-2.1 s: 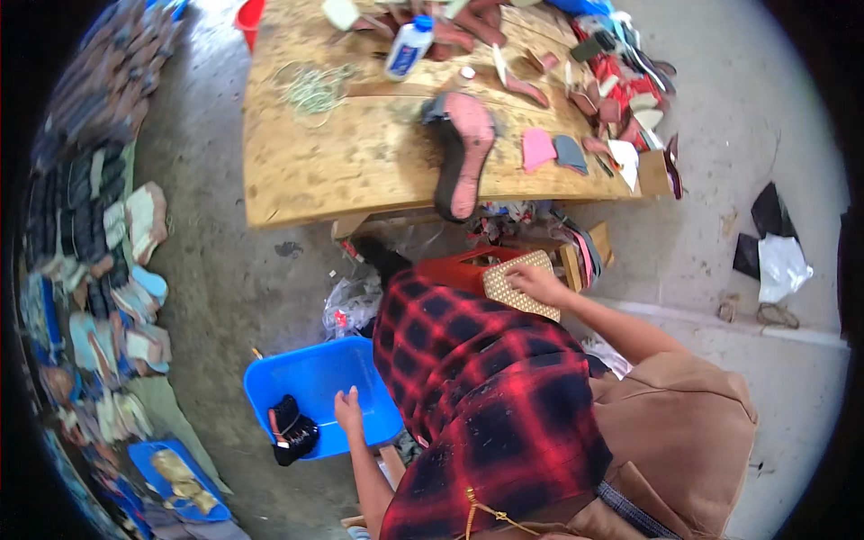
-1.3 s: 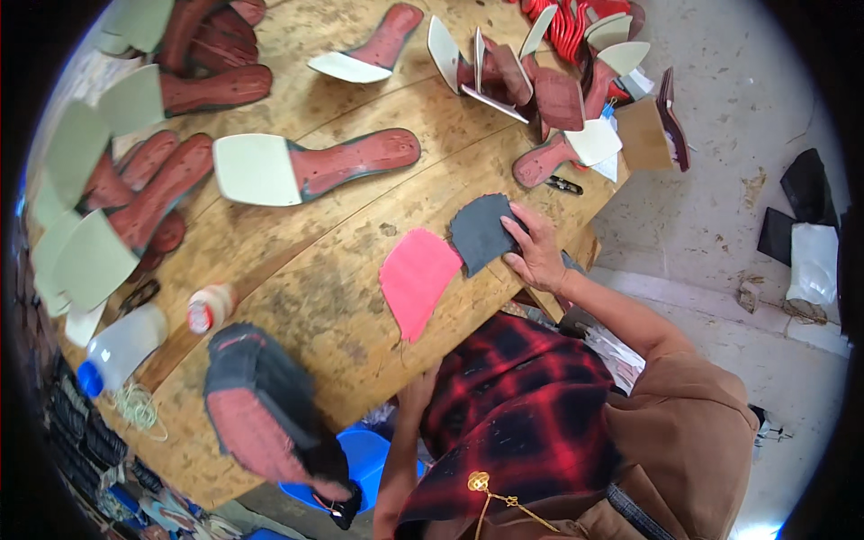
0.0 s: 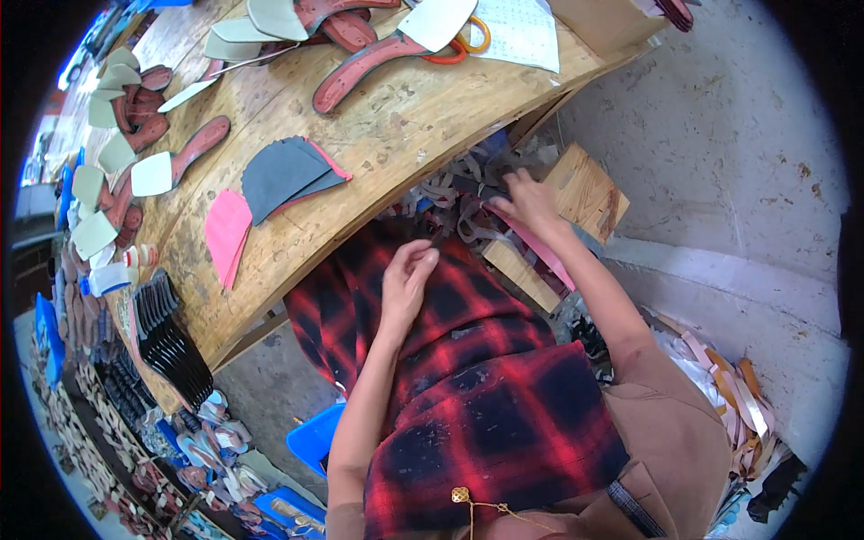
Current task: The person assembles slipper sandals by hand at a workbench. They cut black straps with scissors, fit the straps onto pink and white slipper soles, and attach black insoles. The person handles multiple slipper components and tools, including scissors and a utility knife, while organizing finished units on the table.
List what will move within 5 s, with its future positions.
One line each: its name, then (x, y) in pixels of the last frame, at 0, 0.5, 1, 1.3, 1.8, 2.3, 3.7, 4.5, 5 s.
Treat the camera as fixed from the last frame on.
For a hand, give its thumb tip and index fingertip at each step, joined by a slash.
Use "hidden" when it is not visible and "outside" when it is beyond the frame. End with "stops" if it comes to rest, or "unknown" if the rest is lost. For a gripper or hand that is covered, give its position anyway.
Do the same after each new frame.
black thread snips: (472, 151) (527, 199) hidden hidden hidden hidden (323, 362) (413, 96) (413, 96)
long black strap with gray backing: (493, 193) (505, 196) (543, 200) (690, 259) (567, 204) (272, 360) (323, 376) (507, 289) (428, 311)
left hand: (433, 256)/(429, 245) (466, 159)/(492, 169) (472, 159)/(499, 167) (430, 157)/(443, 156) (476, 245)/(484, 198) (258, 404)/(244, 354) (235, 429)/(249, 430) (500, 299)/(485, 263) (429, 223)/(430, 206)
right hand: (501, 196)/(511, 180) (514, 203)/(518, 196) (572, 224)/(582, 214) (801, 223)/(804, 220) (595, 260)/(600, 216) (306, 353)/(303, 325) (341, 330)/(332, 314) (518, 276)/(524, 308) (461, 230)/(452, 208)

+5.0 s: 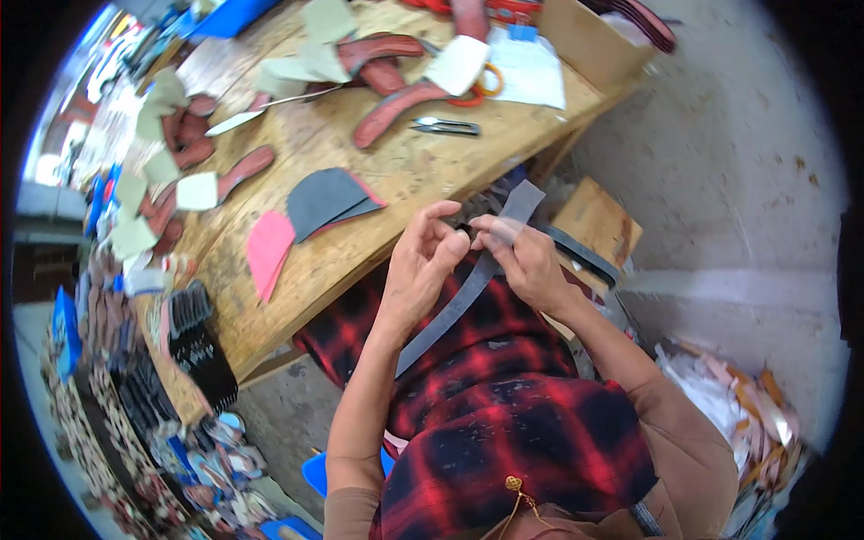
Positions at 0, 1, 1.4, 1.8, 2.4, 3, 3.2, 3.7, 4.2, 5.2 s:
long black strap with gray backing: (456, 308) (432, 305) (451, 278) (481, 299) (409, 335) (331, 391) (321, 396) (320, 389) (328, 384) (646, 187)
clear plastic film strip: hidden hidden (424, 290) (346, 435) (347, 425) (348, 402) (333, 404) (312, 393) (284, 412) (365, 362)
left hand: (459, 231)/(460, 218) (429, 264)/(438, 278) (381, 320)/(387, 330) (268, 503)/(270, 504) (373, 404)/(332, 393) (349, 402)/(317, 393) (329, 412)/(316, 400) (316, 398)/(322, 396) (263, 433)/(269, 432) (323, 394)/(321, 391)
right hand: (488, 241)/(479, 223) (447, 275)/(431, 247) (515, 191)/(497, 209) (632, 147)/(619, 152) (383, 402)/(371, 385) (353, 397)/(345, 386) (353, 402)/(346, 391) (350, 401)/(351, 385) (361, 400)/(339, 370) (793, 89)/(782, 75)

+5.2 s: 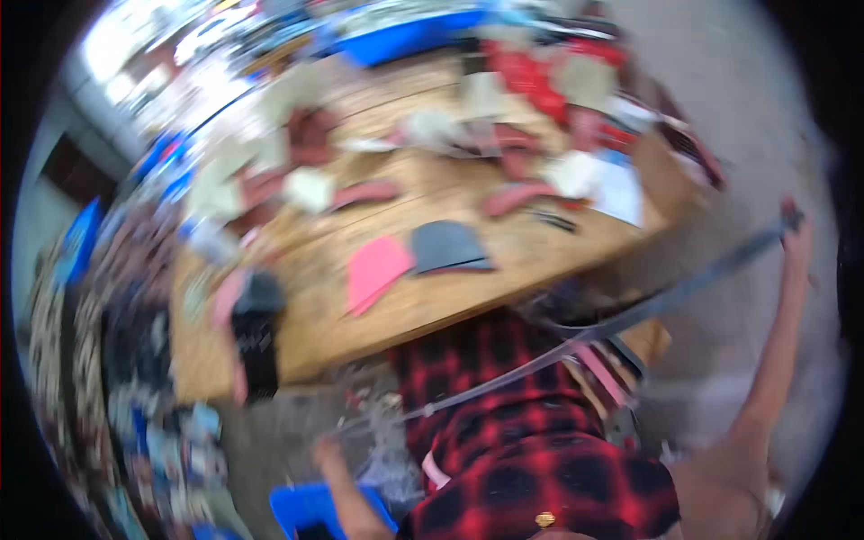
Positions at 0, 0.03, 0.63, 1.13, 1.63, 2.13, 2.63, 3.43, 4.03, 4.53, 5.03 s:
orange-handled scissors: (568, 203) (568, 203) (568, 203) (568, 203) (554, 204) (577, 193) (635, 319) (585, 358) (604, 353) (624, 361) (596, 367)
long black strap with gray backing: (661, 300) (695, 279) (749, 348) (486, 407) (463, 428) (499, 412) (515, 397) (520, 395) (512, 402) (557, 352) (550, 361)
clear plastic film strip: (378, 421) (363, 425) (285, 435) hidden hidden hidden hidden hidden hidden hidden hidden
left hand: (327, 441)/(323, 438) (324, 441)/(321, 436) (358, 455)/(359, 456) (415, 425)/(420, 416) (356, 463)/(370, 472) (516, 328)/(494, 305) (560, 329)/(561, 333) (562, 326)/(562, 333) (539, 320)/(529, 305) (571, 346)/(570, 342) (573, 341)/(574, 349)
right hand: (785, 209)/(778, 199) (807, 215)/(802, 205) unknown

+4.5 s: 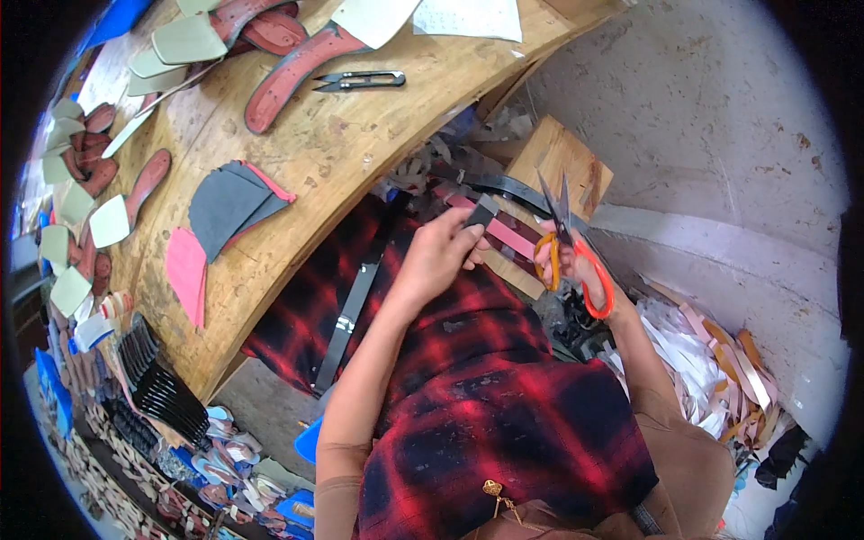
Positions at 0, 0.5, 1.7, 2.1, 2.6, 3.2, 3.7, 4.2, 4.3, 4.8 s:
orange-handled scissors: (567, 247) (522, 264) (512, 30) (477, 25) stops
long black strap with gray backing: (477, 220) (466, 242) (395, 343) (379, 350) (332, 386) (343, 408) (386, 440) (345, 444) (333, 419) (337, 396)
left hand: (479, 232)/(481, 220) (476, 235)/(482, 242) (292, 396)/(303, 390) (310, 373)/(331, 357) (272, 408)/(269, 398) (308, 433)/(299, 412) (358, 442)/(349, 431) (358, 437)/(362, 426) (370, 425)/(376, 415) (321, 400)/(307, 401)
right hand: (572, 254)/(542, 226) (509, 299)/(502, 247) (499, 20)/outside (372, 313)/(344, 298) (371, 261)/(353, 242) (334, 377)/(330, 363) (347, 442)/(358, 436) (299, 445)/(304, 443) (252, 424)/(256, 422) (167, 335)/(170, 328)

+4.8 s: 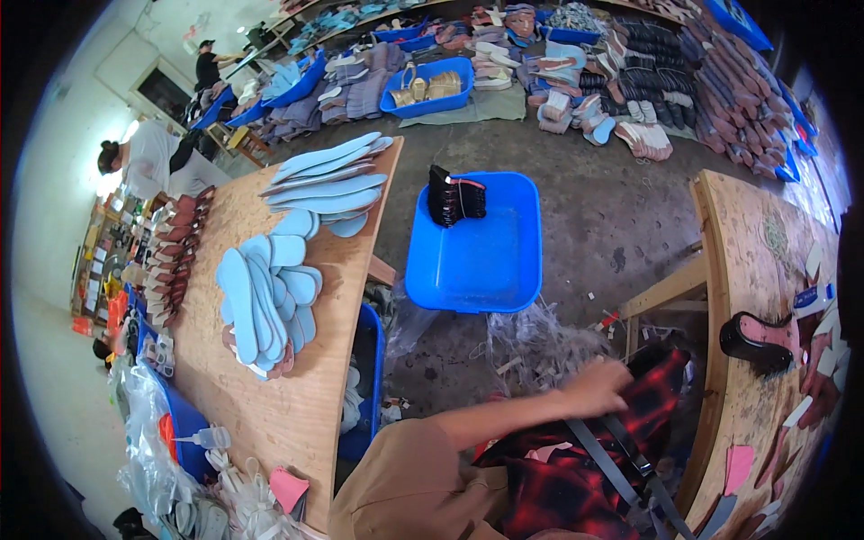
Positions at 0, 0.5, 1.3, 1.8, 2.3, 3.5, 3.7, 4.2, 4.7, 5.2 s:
long black strap with gray backing: (621, 459) (672, 475) outside hidden hidden (634, 539) (676, 486) outside outside hidden
long black strap with gray backing: hidden hidden (640, 530) (624, 440) (610, 521) stops
left hand: (618, 412)/(623, 387) (622, 491)/(661, 474) (616, 502)/(652, 487) (605, 531)/(622, 520) unknown

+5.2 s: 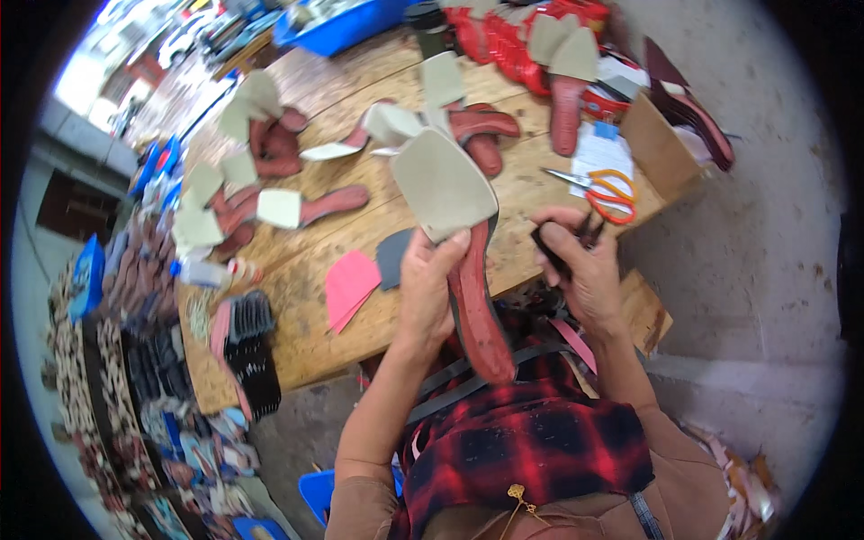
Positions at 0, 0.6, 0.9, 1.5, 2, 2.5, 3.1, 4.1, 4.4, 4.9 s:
black thread snips: (590, 228) (452, 267) (461, 258) (480, 238) hidden hidden (536, 296) hidden hidden hidden
long black strap with gray backing: (551, 250) (441, 295) (459, 306) (469, 276) (479, 248) (481, 285) (511, 290) (481, 289) (505, 305) (511, 308)
red sole with white toe: (463, 250) (421, 317) (425, 310) (463, 315) (430, 355) (441, 302) (492, 349) (474, 337) (494, 362) (498, 372)
left hand: (465, 230)/(463, 218) (422, 302)/(419, 290) (434, 293)/(419, 278) (443, 378)/(439, 253) (429, 395)/(402, 310) (455, 382)/(474, 327) (466, 413)/(466, 347) (495, 380)/(490, 330) (502, 403)/(503, 337) (489, 363)/(491, 375)
right hand: (549, 230)/(540, 221) (434, 262)/(433, 263) (439, 265)/(443, 273) (452, 250)/(455, 264) (502, 173)/(500, 170) (479, 296)/(467, 293) (516, 312)/(506, 312) (512, 255)/(475, 276) (514, 273)/(510, 289) (545, 261)/(524, 285)

